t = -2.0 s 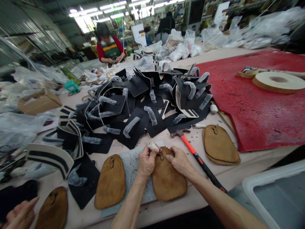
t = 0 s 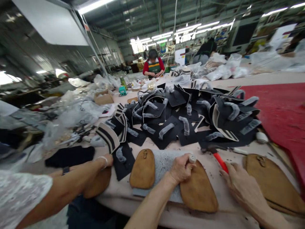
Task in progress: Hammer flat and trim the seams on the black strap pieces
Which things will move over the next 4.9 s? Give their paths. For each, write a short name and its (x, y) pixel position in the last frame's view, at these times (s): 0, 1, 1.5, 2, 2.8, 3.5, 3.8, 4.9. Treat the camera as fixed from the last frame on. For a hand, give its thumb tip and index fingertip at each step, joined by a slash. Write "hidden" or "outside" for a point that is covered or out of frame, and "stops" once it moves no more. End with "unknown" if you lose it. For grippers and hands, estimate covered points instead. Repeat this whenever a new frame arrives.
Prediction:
red and black handled hammer: (224, 167) (232, 177) (232, 177) (232, 177) (232, 177) (232, 177) (228, 172) (224, 165)
white handled punch tool: (192, 160) (141, 158) (158, 157) (170, 156) (177, 150) (185, 151) (190, 152) (189, 155)
brown leather piece with buckle: (198, 189) (151, 168) (145, 169) stops
brown leather piece with buckle: (272, 181) (272, 181) (263, 176) (265, 176) (192, 181) stops
left hand: (193, 165)/(192, 164) (149, 160)/(147, 158) unknown
right hand: (219, 169)/(220, 168) (154, 161)/(156, 159) (259, 156)/(265, 155) (280, 160)/(277, 161) (197, 162)/(196, 165) (196, 163)/(197, 165) (221, 169)/(223, 168) (233, 164)/(237, 172)

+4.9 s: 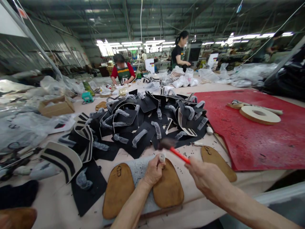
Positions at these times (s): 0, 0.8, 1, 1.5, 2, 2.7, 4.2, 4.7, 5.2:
red and black handled hammer: (187, 161) (200, 171) (200, 171) (200, 171) (200, 171) (200, 171) (200, 172) (188, 161) (194, 158)
white handled punch tool: (162, 158) (162, 158) (156, 154) (127, 169) (143, 164) (144, 162) (163, 157) stops
brown leather piece with buckle: (168, 185) (167, 186) (170, 185) (141, 185) (129, 189) stops
brown leather piece with buckle: (219, 163) (219, 163) (219, 163) (219, 163) (201, 167) (174, 174) (170, 182) stops
left hand: (162, 163)/(163, 164) (165, 162)/(165, 162) (162, 155)/(160, 157) (134, 168)/(132, 167) (148, 165)/(146, 165) (148, 162)/(147, 164) (163, 161)/(165, 159) stops
right hand: (191, 159)/(195, 165) (170, 168)/(171, 166) (170, 169)/(170, 169) (143, 169)/(143, 171) unknown

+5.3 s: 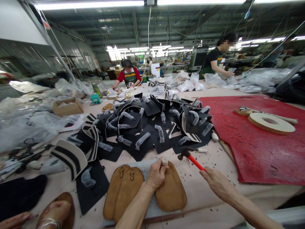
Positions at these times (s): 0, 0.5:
red and black handled hammer: (203, 169) (203, 176)
right hand: (201, 170)/(204, 178) (171, 172)/(169, 173)

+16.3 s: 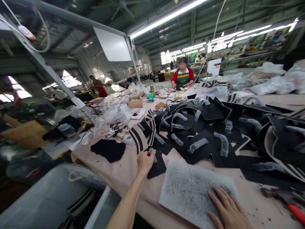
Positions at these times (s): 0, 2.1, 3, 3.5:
white handled punch tool: hidden (277, 190) (201, 185) hidden
right hand: (211, 212)/(207, 192) (289, 197)/(282, 198) (262, 205)/(262, 202) (241, 198)/(246, 208)

